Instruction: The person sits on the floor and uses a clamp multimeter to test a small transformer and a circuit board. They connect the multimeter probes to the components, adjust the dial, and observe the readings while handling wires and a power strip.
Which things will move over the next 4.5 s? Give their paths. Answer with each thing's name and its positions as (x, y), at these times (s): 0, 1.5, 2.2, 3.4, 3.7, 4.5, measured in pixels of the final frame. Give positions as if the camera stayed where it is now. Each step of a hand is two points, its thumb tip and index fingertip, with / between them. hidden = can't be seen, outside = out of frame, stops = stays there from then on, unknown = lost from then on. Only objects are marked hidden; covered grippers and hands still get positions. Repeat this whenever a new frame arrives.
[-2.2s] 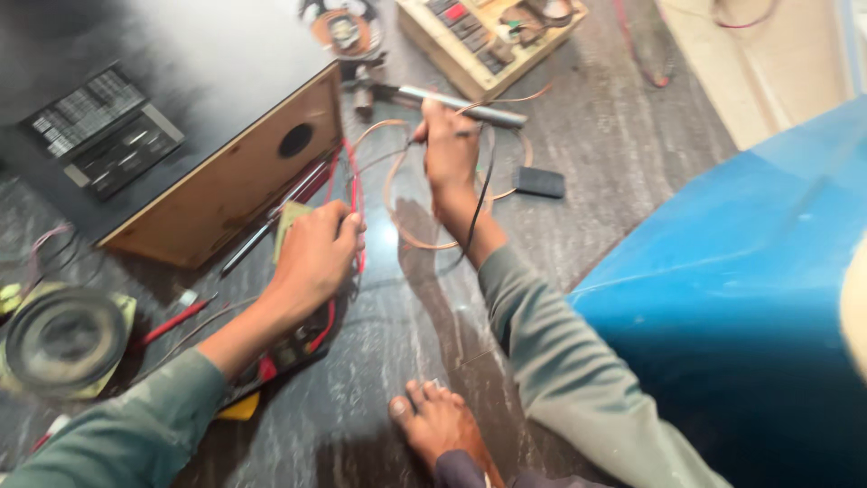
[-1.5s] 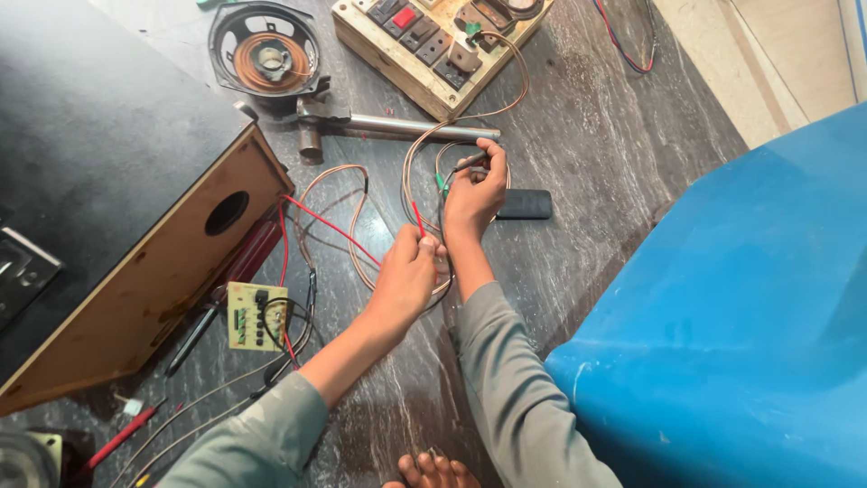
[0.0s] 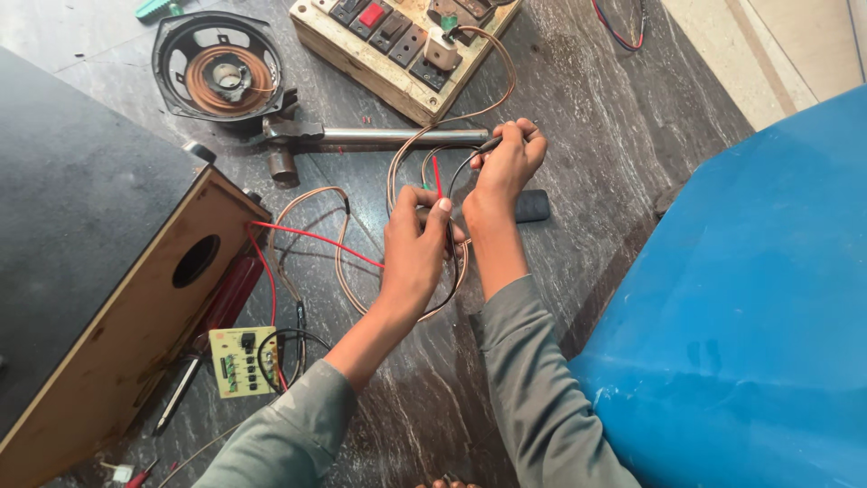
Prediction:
small circuit board: (244, 361) (244, 361) (244, 361) (244, 361) (250, 357) (271, 324)
red test probe with lead: (438, 180) (331, 280) (334, 288) (313, 277) (309, 282) (318, 276)
black test probe with lead: (496, 141) (351, 273) (371, 205) (324, 181) (322, 232) (337, 219)
left hand: (444, 200)/(442, 207) (325, 274)/(329, 268) (333, 293)/(343, 291) (313, 282)/(313, 277) (310, 283)/(310, 281) (313, 280)/(312, 274)
right hand: (510, 127)/(518, 122) (354, 298)/(334, 268) (392, 239)/(394, 219) (310, 207)/(313, 194) (302, 247)/(308, 247) (320, 227)/(333, 224)

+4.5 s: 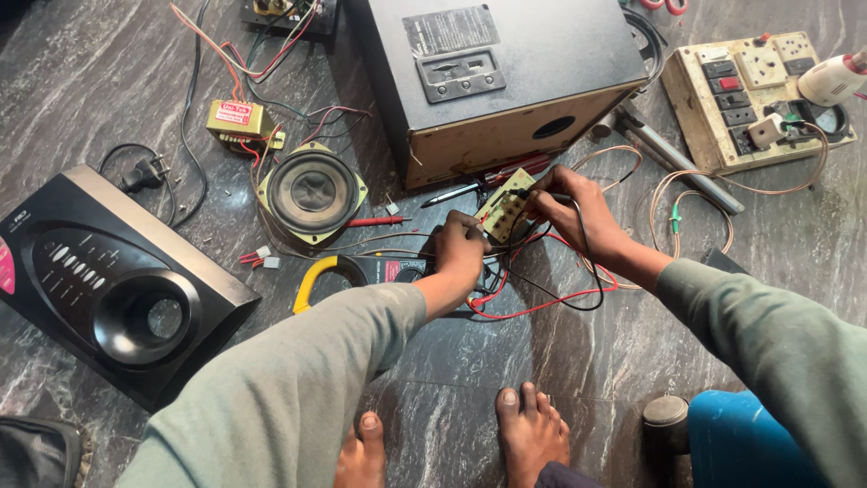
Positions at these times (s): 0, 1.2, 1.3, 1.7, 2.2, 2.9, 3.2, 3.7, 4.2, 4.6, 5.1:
red test probe with lead: (478, 230) (484, 219) (484, 219) (483, 219) (490, 212) (488, 215) (487, 215) (488, 216) (473, 222) (465, 215) hidden
left hand: (474, 230)/(476, 226) (479, 222)/(480, 221) (479, 222)/(480, 221) (481, 221)/(482, 220) (488, 228)/(488, 219) (485, 223)/(486, 219) (484, 223)/(484, 219) (484, 221)/(484, 217) (473, 229)/(471, 219) (462, 221)/(462, 213) (494, 218)/(497, 213)
right hand: (536, 192)/(540, 199) (539, 194)/(539, 202) (539, 195)/(539, 202) (541, 194)/(542, 201) (545, 188)/(546, 194) (545, 189)/(543, 194) (537, 195)/(536, 198) (538, 202)/(536, 202) (525, 204)/(525, 199) (512, 207)/(514, 194) (513, 211)/(499, 168)

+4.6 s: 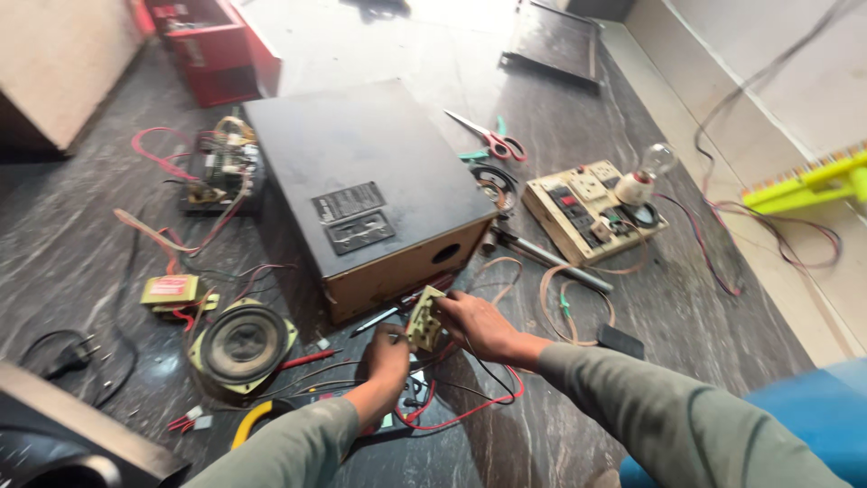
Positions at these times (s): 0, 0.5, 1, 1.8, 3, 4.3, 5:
clamp multimeter with yellow jaws: (322, 401) (322, 401) (322, 401) (322, 401) (340, 397) (326, 386) (330, 394)
small circuit board: (427, 319) (424, 313) (437, 301) (437, 302) (434, 286) (434, 297) (429, 317)
red test probe with lead: (401, 336) hidden hidden (529, 342) stops
left hand: (403, 342)/(402, 335) (432, 333)/(434, 328) (416, 307)/(406, 297) (421, 319)/(417, 307) (342, 414)/(354, 357) (436, 303)/(428, 302) (436, 406)/(447, 376)
right hand: (443, 320)/(441, 308) (444, 324)/(424, 288) (427, 323)/(427, 305) (441, 326)/(441, 310) (470, 369)/(431, 342) (538, 222)/(539, 208) (466, 308)/(465, 304)

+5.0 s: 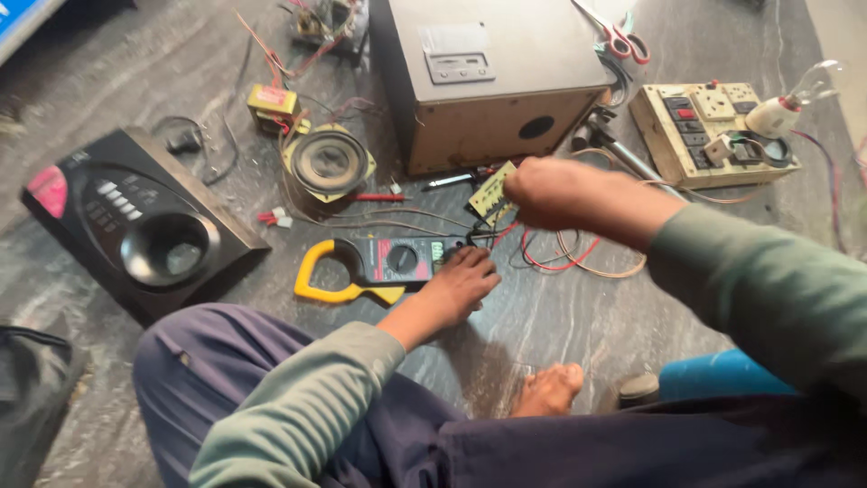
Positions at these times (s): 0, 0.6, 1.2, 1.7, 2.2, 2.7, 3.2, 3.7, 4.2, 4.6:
clamp multimeter with yellow jaws: (382, 264) (382, 253) (408, 260) (417, 254) (418, 250) (413, 255) stops
left hand: (476, 303)/(493, 279) (412, 276)/(407, 216) (411, 301)/(408, 227) (415, 295)/(418, 224) (413, 290)/(415, 221) (408, 297)/(413, 227) (427, 287)/(414, 223) stops
right hand: (532, 212)/(532, 208) (485, 219)/(480, 219) (445, 256)/(437, 249) (446, 262)/(454, 247) (436, 252)/(449, 247) (453, 260)/(424, 248) (455, 264)/(422, 248) (452, 256)/(424, 249) (446, 251)/(430, 245) (444, 255)/(431, 250)

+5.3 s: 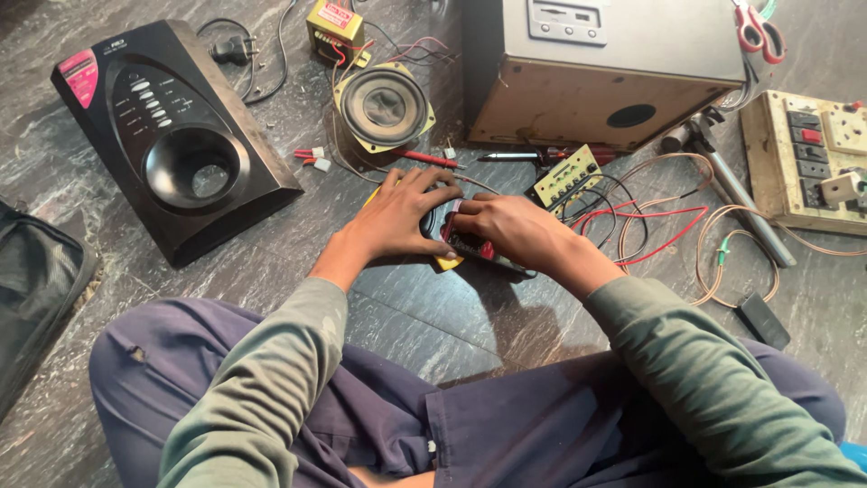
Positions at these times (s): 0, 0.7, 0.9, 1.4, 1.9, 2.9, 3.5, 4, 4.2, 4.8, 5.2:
clamp multimeter with yellow jaws: (446, 224) (407, 239) (405, 239) (379, 236) (383, 232) (405, 212) stops
red test probe with lead: (688, 224) (688, 224) (658, 231) (617, 239) (627, 237) (552, 321) (838, 92) (690, 130) hidden (585, 163) (524, 138)
black test probe with lead: (569, 192) (569, 192) (569, 192) (569, 192) (569, 192) (569, 192) (730, 114) (542, 174) (524, 168) (548, 170) (475, 148)
left hand: (447, 260)/(456, 195) (407, 259)/(421, 204) (497, 282)/(500, 229) (453, 318)/(467, 294) (469, 323)/(470, 310) (434, 176)/(459, 179) (419, 190)/(395, 223) (484, 187)/(518, 229) (479, 173)/(526, 211) (452, 164)/(464, 185) (437, 145)/(478, 146)
right hand: (477, 238)/(463, 228) (490, 239)/(484, 228) (635, 181)/(627, 179) (609, 202)/(614, 207) (525, 308)/(532, 292) (480, 316)/(488, 327) (714, 77)/(732, 84) (663, 79)/(595, 149) (582, 141)/(529, 186) (522, 133)/(522, 137) (493, 204)/(471, 171)

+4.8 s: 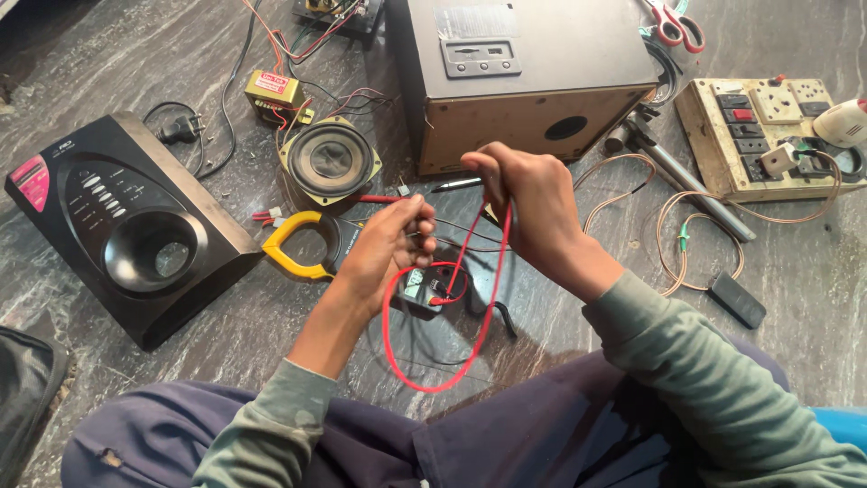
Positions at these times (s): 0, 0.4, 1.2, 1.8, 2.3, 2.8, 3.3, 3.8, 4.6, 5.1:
clamp multimeter with yellow jaws: (352, 252) (352, 252) (352, 252) (352, 252) (352, 252) (352, 252) (352, 252) (352, 252) (343, 318) (339, 326)
small circuit board: (521, 199) (521, 199) (521, 199) (521, 199) (521, 199) (530, 213) (542, 213) (539, 208) stops
red test probe with lead: (490, 201) (418, 206) (406, 186) (450, 194) (569, 167) (534, 171) (535, 177) (527, 174) (540, 182) (526, 174)
black test probe with lead: (496, 192) (420, 188) (381, 179) (428, 193) (447, 207) (464, 194) (455, 192) (459, 198) (431, 226) (468, 213)
left hand: (416, 197)/(432, 214) (394, 184)/(436, 177) (381, 176)/(420, 185) (461, 222)/(473, 227) (452, 242)/(440, 200) (470, 195)/(465, 204) (460, 193)/(456, 192) (464, 187)/(462, 203) (437, 210)/(431, 224) (473, 222)/(462, 212)
right hand: (471, 158)/(474, 161) (458, 230)/(429, 204) (464, 259)/(430, 241) (450, 205)/(444, 215) (579, 178)/(580, 178) (533, 184)/(537, 174) (540, 195)/(540, 199) (530, 200)/(529, 205) (538, 196)/(546, 191) (530, 192)/(531, 180)

